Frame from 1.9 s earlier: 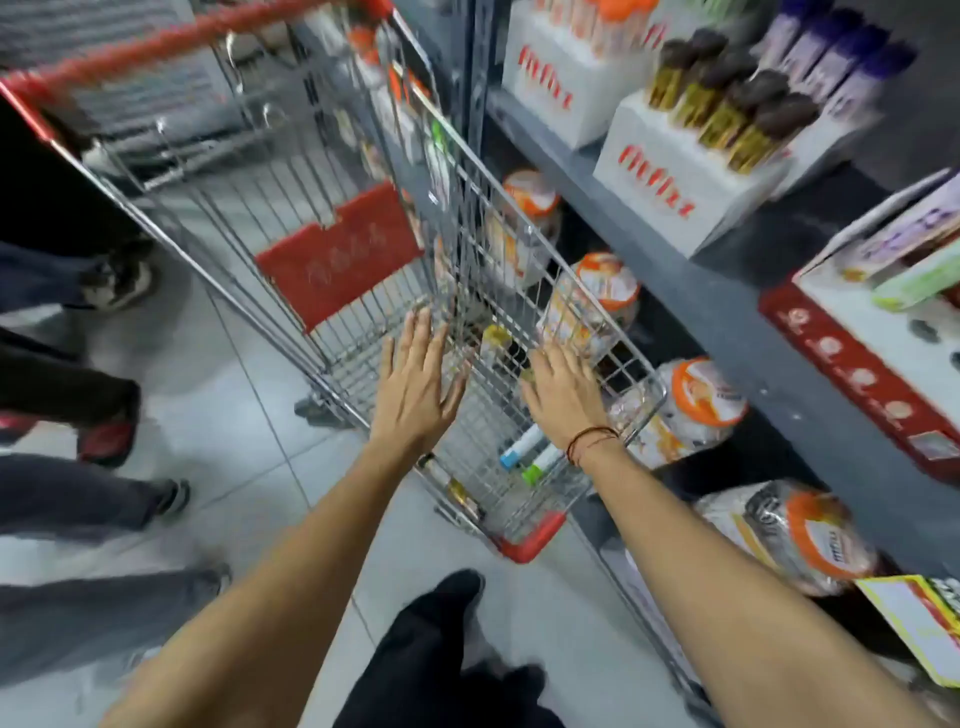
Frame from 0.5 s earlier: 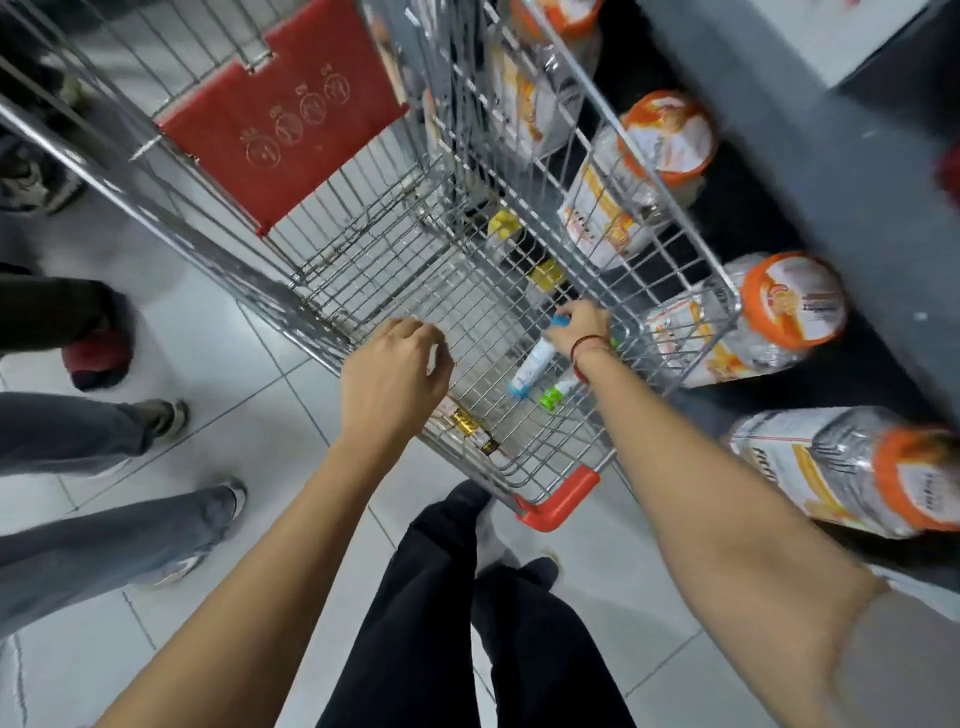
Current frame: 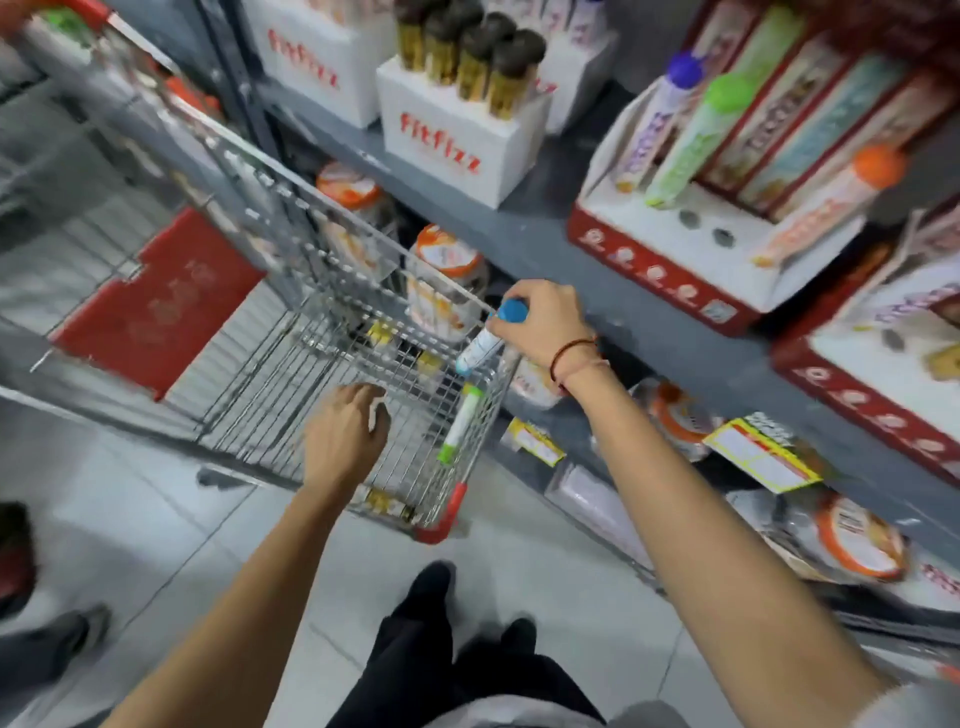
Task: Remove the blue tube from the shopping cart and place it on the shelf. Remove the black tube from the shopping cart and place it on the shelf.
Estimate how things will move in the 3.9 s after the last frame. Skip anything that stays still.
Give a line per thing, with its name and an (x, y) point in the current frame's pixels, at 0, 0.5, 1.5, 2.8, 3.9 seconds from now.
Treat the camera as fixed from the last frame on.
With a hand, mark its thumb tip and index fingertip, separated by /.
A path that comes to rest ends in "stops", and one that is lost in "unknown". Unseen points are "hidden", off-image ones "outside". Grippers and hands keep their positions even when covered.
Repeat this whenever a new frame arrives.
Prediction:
blue-capped tube: (487, 339) (826, 307) (876, 235) (775, 181) hidden
left hand: (380, 405)/(379, 392) (640, 354)/(638, 313) (638, 360)/(648, 311) (529, 317)/(535, 284) (302, 421)/(297, 413)
right hand: (492, 320)/(500, 312) (833, 252)/(846, 241) (920, 166)/(941, 110) (747, 175)/(747, 162) (352, 473)/(353, 470)

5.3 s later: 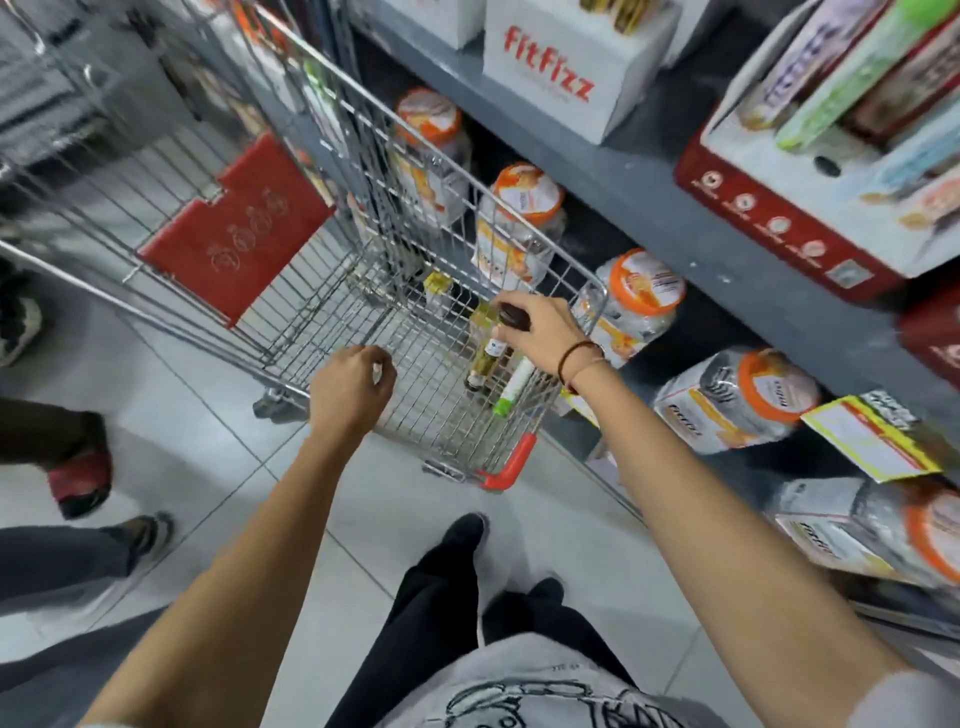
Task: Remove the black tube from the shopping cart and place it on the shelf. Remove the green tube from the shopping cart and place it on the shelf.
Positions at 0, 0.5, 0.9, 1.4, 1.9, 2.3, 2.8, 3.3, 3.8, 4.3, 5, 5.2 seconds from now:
black-capped gold tube: (494, 348) (709, 278) outside outside outside (949, 162) (909, 109) (929, 99) (898, 100) (889, 104) (866, 119) (866, 119)
left hand: (386, 362)/(386, 363) (565, 287)/(567, 278) (737, 319)/(758, 282) (733, 342)/(764, 292) (738, 334)/(772, 288) (720, 306)/(742, 256) (716, 300)/(742, 252) (719, 301)/(743, 250) (719, 300)/(742, 253) (718, 300)/(741, 253) (625, 275)/(635, 241) (516, 289)/(520, 267)
right hand: (494, 333)/(493, 304) (717, 255)/(732, 207) outside outside outside outside outside outside outside outside (911, 100)/(909, 94) (704, 188)/(703, 187)

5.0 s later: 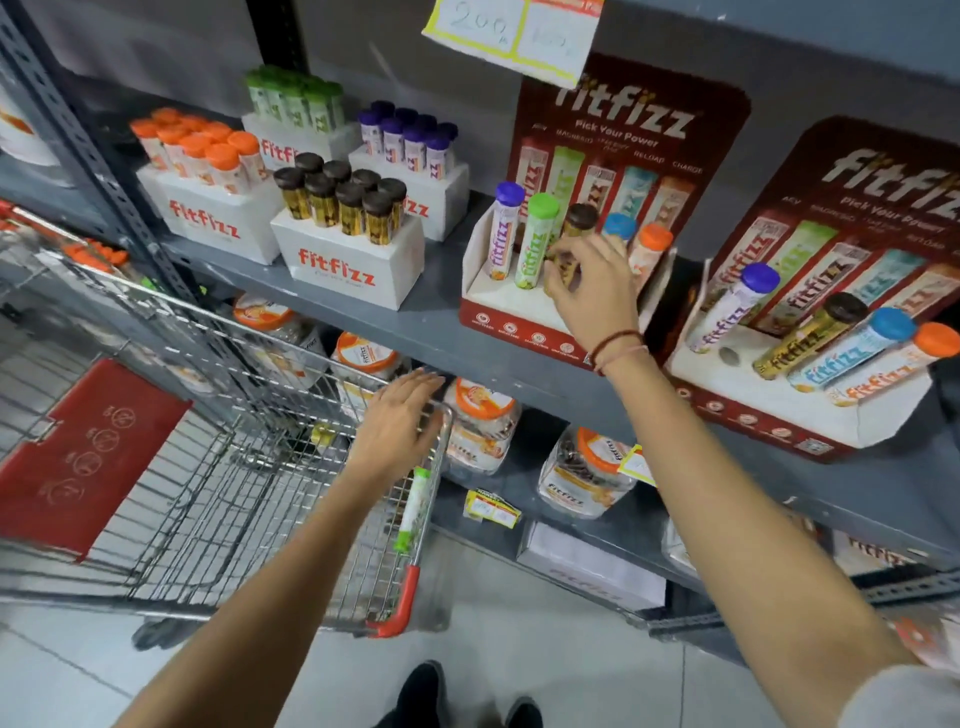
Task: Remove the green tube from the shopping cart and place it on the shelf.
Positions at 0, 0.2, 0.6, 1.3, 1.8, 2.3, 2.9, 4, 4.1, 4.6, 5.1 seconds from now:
green-capped tube: (411, 509) (411, 509) (411, 509) (388, 515) (372, 519) (361, 468) (627, 341) (794, 322) (796, 323) (778, 323) (790, 326)
left hand: (440, 405)/(440, 376) (355, 443)/(355, 423) (307, 529)/(303, 513) (298, 531)/(291, 533) (298, 533)/(289, 539) (305, 535)/(298, 516) (523, 406)/(532, 384) (633, 451)/(632, 395) (633, 450)/(633, 394) (631, 450)/(632, 394) (649, 420)/(653, 382)
right hand: (556, 262)/(557, 256) (465, 334)/(466, 333) (363, 473)/(364, 467) unknown

